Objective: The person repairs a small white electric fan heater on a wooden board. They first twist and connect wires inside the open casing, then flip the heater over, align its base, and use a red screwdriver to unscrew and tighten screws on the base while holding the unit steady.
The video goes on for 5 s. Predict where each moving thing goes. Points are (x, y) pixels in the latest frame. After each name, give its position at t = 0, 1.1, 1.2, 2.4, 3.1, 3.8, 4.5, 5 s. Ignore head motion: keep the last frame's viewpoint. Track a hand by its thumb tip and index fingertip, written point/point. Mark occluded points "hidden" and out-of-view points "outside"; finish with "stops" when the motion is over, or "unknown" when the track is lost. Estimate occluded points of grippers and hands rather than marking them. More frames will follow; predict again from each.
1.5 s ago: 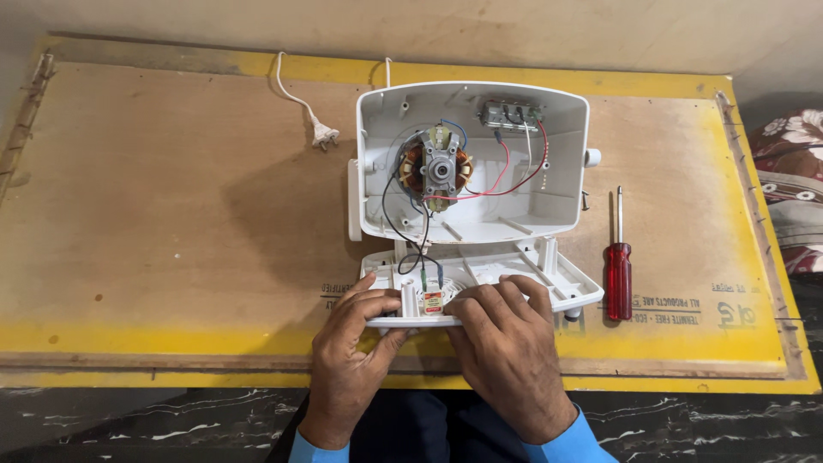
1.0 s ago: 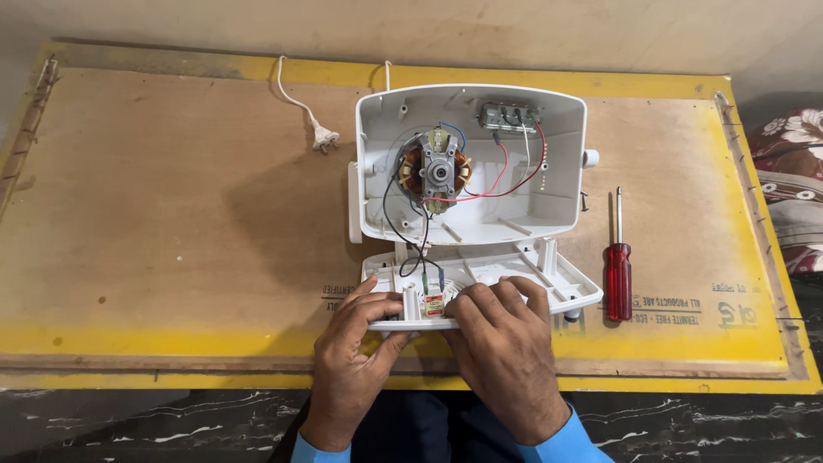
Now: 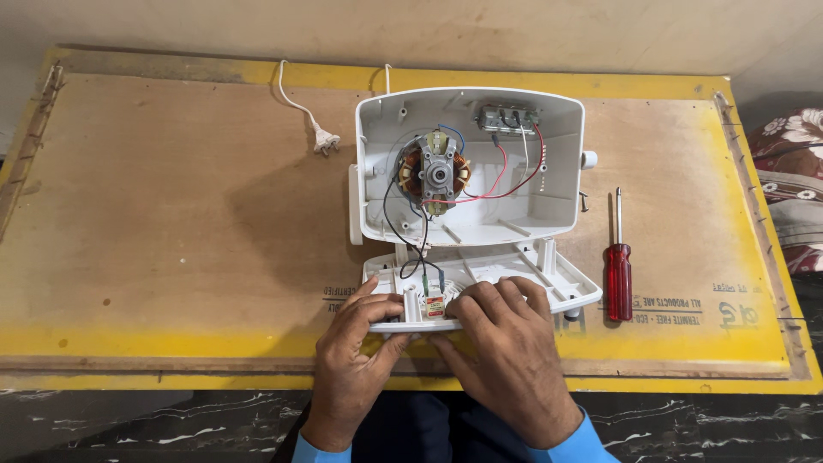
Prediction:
white vented base cover: (478, 283) (477, 288) (474, 290) (474, 303) (475, 302) (500, 272) (484, 197) (498, 157)
left hand: (414, 335)/(400, 310) (413, 337)/(397, 315) (411, 336)/(395, 315) (402, 362)/(393, 335) (403, 350)/(364, 293) (367, 321)/(351, 274) (369, 231)/(348, 182) (374, 186)/(348, 130)
right hand: (440, 342)/(459, 315) (464, 342)/(470, 314) (524, 304)/(521, 276) (578, 269)/(574, 240) (540, 302)/(557, 256) (592, 272)/(622, 240) (584, 197)/(601, 200) (618, 160)/(628, 170)

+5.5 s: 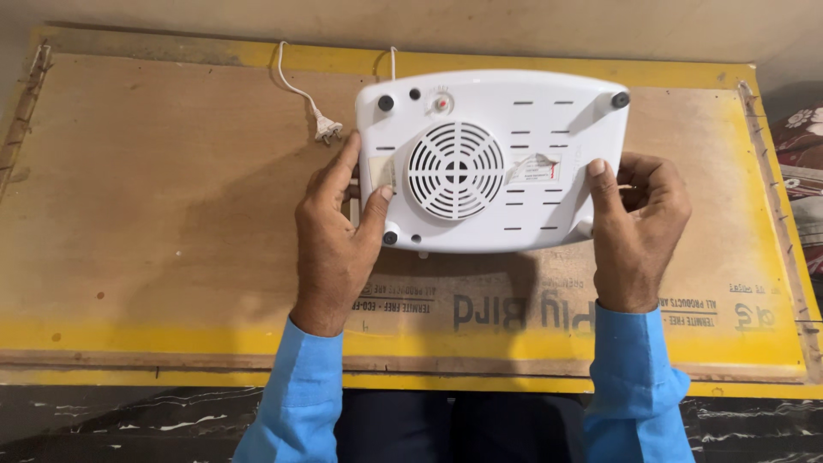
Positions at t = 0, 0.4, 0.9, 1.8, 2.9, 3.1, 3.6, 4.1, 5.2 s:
white vented base cover: (489, 162) (484, 163) (471, 168) (482, 162) (477, 165) (478, 163) (479, 159) (476, 159) (475, 189)
left hand: (386, 190)/(355, 132) (393, 195)/(362, 135) (383, 189)/(351, 132) (401, 201)/(364, 139) (405, 208)/(355, 156) (408, 211)/(358, 158) (416, 212)/(362, 156) (411, 207)/(356, 157) (385, 205)/(354, 165)
right hand: (594, 161)/(608, 165) (584, 166)/(608, 164) (576, 172)/(595, 173) (572, 170)/(606, 139) (572, 177)/(603, 154) (574, 173)/(604, 150) (578, 160)/(603, 135) (572, 151)/(598, 144) (584, 189)/(595, 180)

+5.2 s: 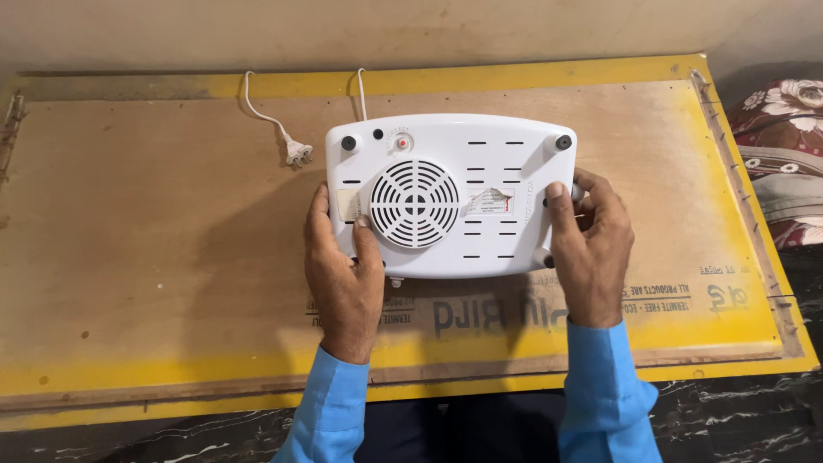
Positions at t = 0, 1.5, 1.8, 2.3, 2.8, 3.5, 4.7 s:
white vented base cover: (447, 197) (448, 189) (445, 199) (443, 232) stops
white heater casing with motor: hidden (448, 194) (445, 204) (443, 235) (450, 232) (445, 231) (444, 230)
left hand: (360, 221)/(327, 185) (358, 206)/(347, 166) (356, 220)/(345, 176) (356, 255)/(340, 199) (367, 224)/(349, 178) stops
right hand: (553, 188)/(564, 177) (557, 170)/(528, 158) (557, 176)/(528, 169) (556, 211)/(533, 184) (562, 209)/(540, 188) (552, 212)/(532, 185) (551, 211)/(532, 188)

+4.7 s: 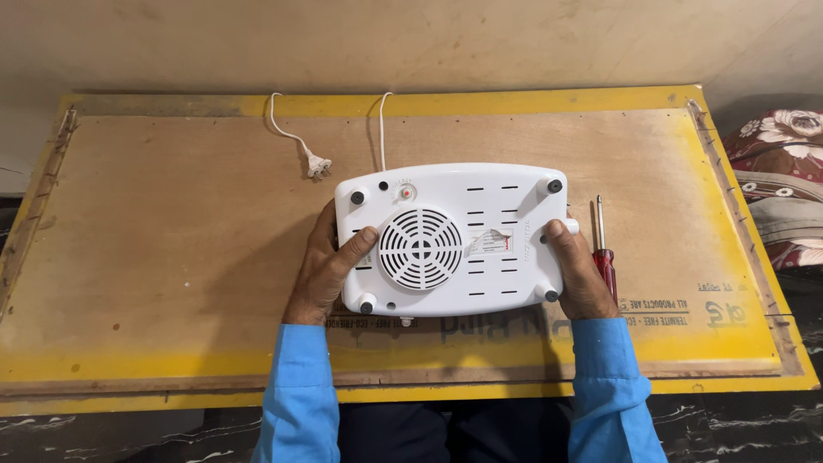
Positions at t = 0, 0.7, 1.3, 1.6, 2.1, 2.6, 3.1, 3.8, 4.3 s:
left hand: (375, 232)/(361, 196) (378, 232)/(362, 189) (379, 211)/(362, 177) (375, 210)/(359, 177) (373, 246)/(359, 207) (378, 271)/(348, 215) (376, 270)/(346, 217) (379, 275)/(349, 219) (380, 275)/(350, 219)
right hand: (554, 227)/(537, 206) (549, 210)/(538, 193) (554, 211)/(538, 193) (549, 234)/(536, 224) (545, 249)/(539, 219) (545, 263)/(535, 223) (542, 263)/(534, 222) (546, 265)/(541, 229) (548, 268)/(545, 228)

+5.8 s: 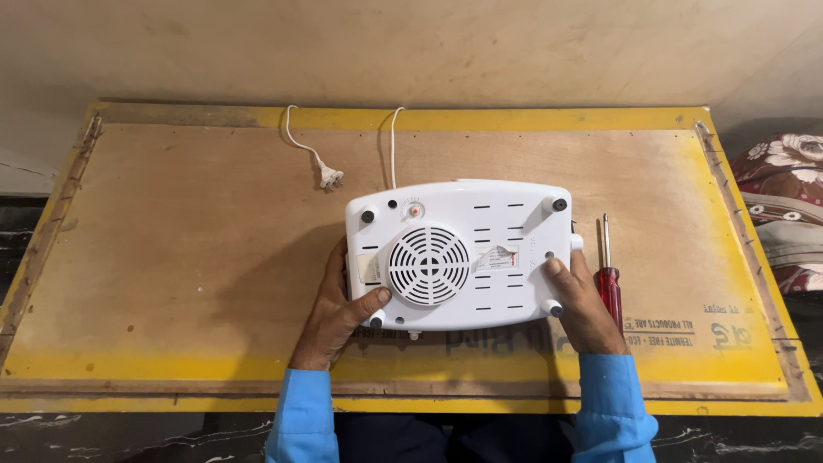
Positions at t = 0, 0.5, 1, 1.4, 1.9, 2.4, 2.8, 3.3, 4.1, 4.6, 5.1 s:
left hand: (388, 296)/(363, 233) (390, 297)/(365, 237) (403, 293)/(372, 239) (403, 295)/(372, 242) (400, 304)/(370, 243) (402, 306)/(370, 244) (400, 312)/(370, 246) (398, 308)/(369, 245) (393, 306)/(368, 245) (397, 304)/(369, 242) (401, 307)/(373, 242)
right hand: (552, 264)/(550, 234) (576, 272)/(605, 238) (387, 267)/(407, 199) (393, 276)/(414, 211) (407, 300)/(446, 231) (409, 302)/(429, 237) (419, 323)/(478, 243) (455, 325)/(476, 275) (496, 290)/(512, 259) (488, 294)/(484, 257) (498, 303)/(523, 260)

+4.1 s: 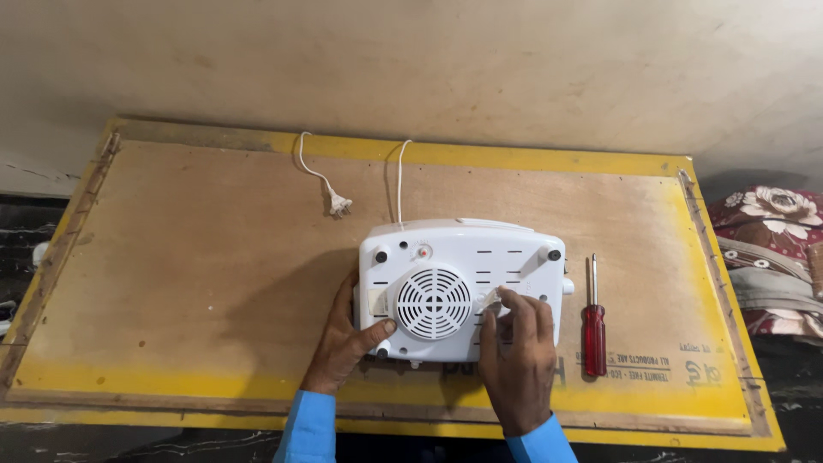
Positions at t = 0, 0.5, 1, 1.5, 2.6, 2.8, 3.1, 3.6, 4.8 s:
left hand: (392, 329)/(370, 267) (396, 328)/(370, 264) (400, 332)/(375, 265) (401, 331)/(375, 266) (386, 326)/(362, 264) (370, 318)/(333, 264) (366, 300)/(315, 257) (470, 312)/(479, 298) (461, 300)/(436, 266)
right hand: (489, 319)/(506, 291) (482, 322)/(480, 288) (492, 331)/(516, 292) (469, 371)/(471, 336) (556, 293)/(538, 286) (566, 293)/(574, 274) (562, 277)/(582, 263) (556, 274)/(565, 269) (574, 270)/(573, 265)

